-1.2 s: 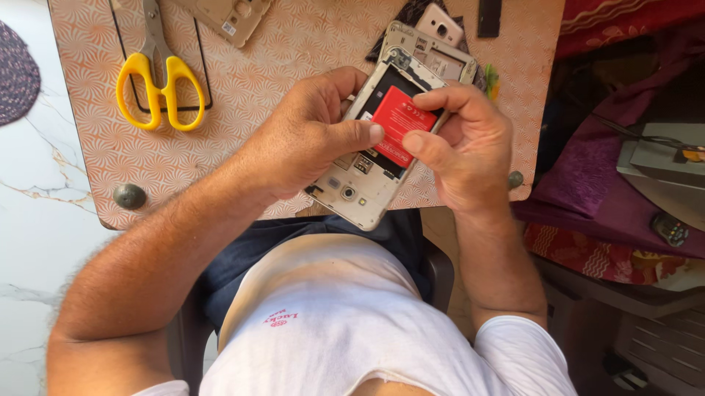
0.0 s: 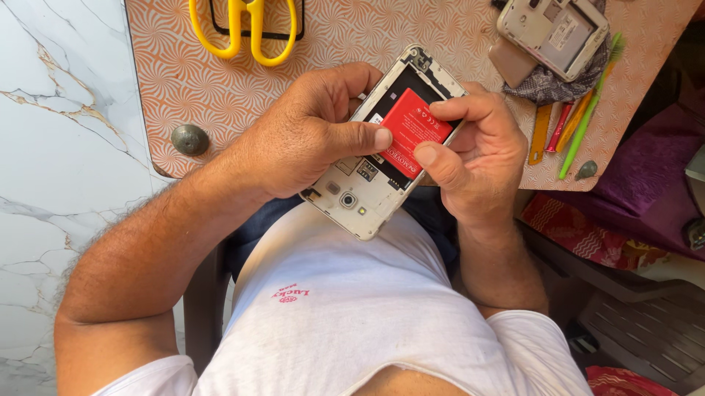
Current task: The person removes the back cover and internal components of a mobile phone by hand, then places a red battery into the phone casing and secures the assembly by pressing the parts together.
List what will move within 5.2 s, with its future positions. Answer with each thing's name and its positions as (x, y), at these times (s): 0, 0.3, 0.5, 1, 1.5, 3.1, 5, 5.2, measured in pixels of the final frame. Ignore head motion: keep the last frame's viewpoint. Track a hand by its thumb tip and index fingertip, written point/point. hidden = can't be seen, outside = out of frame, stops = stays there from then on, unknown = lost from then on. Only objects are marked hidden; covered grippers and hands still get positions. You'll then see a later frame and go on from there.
white phone with open back and black battery bay: (383, 143) (384, 144) (383, 142) (363, 130) (388, 103) (410, 65) (393, 53) (393, 53)
red phone battery: (412, 132) (413, 131) (412, 129) (414, 127) (437, 106) (485, 116) stops
left hand: (392, 138)/(405, 111) (391, 135)/(404, 109) (395, 133)/(404, 104) (399, 132)/(405, 96) (422, 115)/(415, 82) (425, 93)/(422, 49) (386, 87)/(380, 74) (409, 106)/(413, 92)
right hand: (425, 151)/(441, 116) (426, 147)/(439, 115) (434, 143)/(441, 108) (626, 144)/(635, 138) (574, 144)/(586, 135) (548, 107)/(561, 103) unknown

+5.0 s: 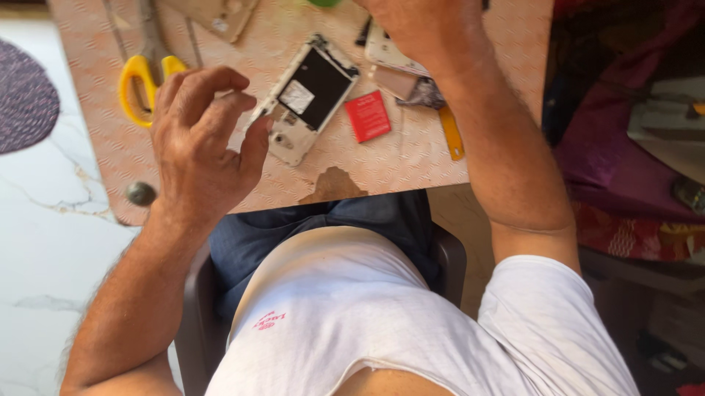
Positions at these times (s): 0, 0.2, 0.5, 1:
green toothbrush: (492, 86) (492, 86) (492, 86) (528, 84)
left hand: (263, 118)/(247, 110) (292, 127)/(280, 115) (320, 135)/(315, 117) (316, 126)/(312, 104)

